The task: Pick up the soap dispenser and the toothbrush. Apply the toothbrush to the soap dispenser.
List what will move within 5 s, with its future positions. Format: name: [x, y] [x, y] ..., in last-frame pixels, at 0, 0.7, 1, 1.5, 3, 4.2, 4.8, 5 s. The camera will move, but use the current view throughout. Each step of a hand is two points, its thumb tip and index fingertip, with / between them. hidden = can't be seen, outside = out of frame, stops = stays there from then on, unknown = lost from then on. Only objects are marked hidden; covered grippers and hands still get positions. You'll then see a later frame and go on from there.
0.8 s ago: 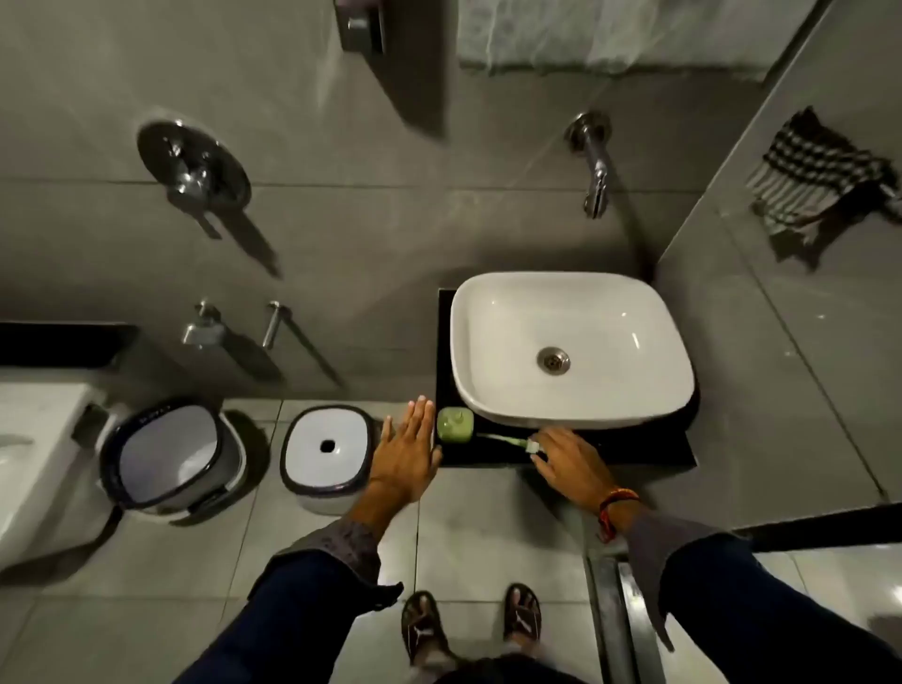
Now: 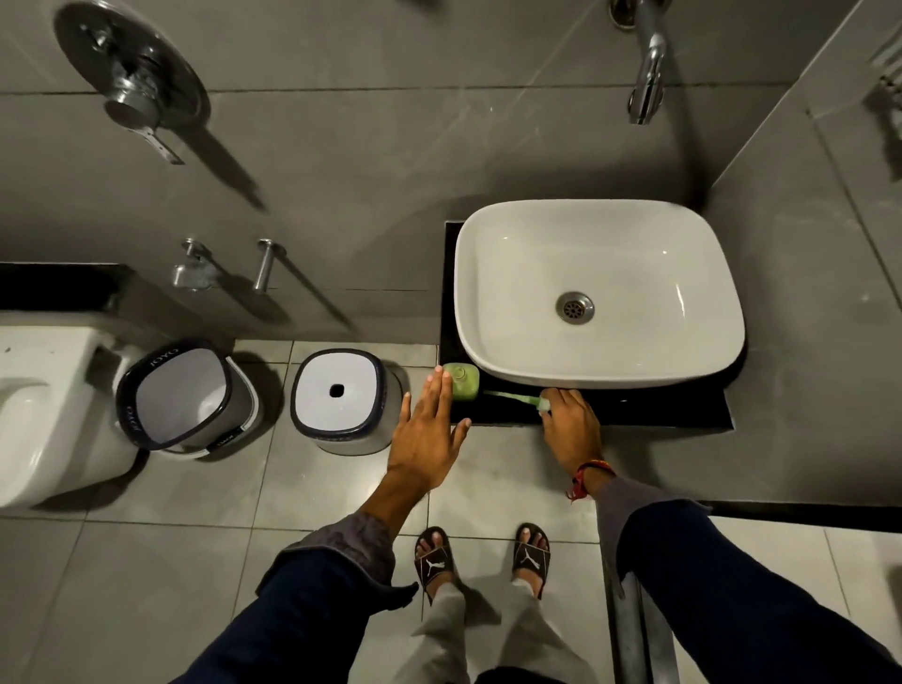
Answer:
green soap dispenser bottle: [461, 381] [461, 381] [461, 381] [399, 393] [380, 394] [375, 380] [383, 385] [381, 388]
pale green dispenser pump with tube: [530, 401] [499, 375] [500, 357] [461, 364] hidden [449, 359] stops
right hand: [549, 411]/[548, 393] [500, 385]/[501, 366] [504, 369]/[501, 350] [459, 369]/[453, 350] [440, 365]/[447, 361] [434, 367]/[463, 366] [436, 369]/[458, 349] [437, 366]/[467, 349]

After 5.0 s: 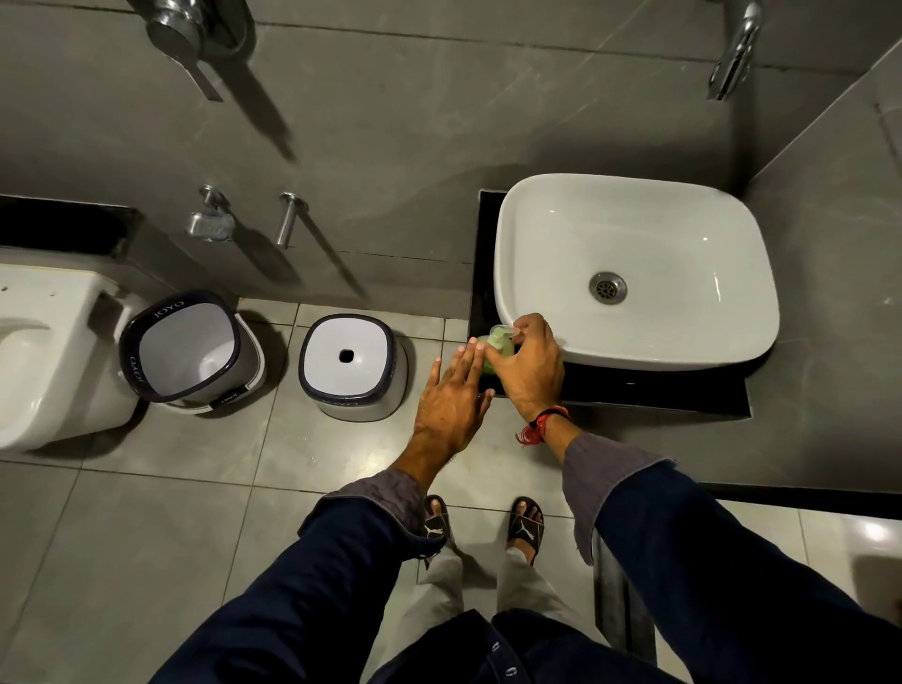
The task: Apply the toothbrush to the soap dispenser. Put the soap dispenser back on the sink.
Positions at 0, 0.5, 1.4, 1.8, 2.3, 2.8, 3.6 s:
right hand: [485, 342]/[516, 327] [485, 346]/[513, 315] [486, 349]/[497, 327] [495, 353]/[499, 334] [493, 343]/[486, 334] [512, 383]/[506, 329] [498, 391]/[510, 348]

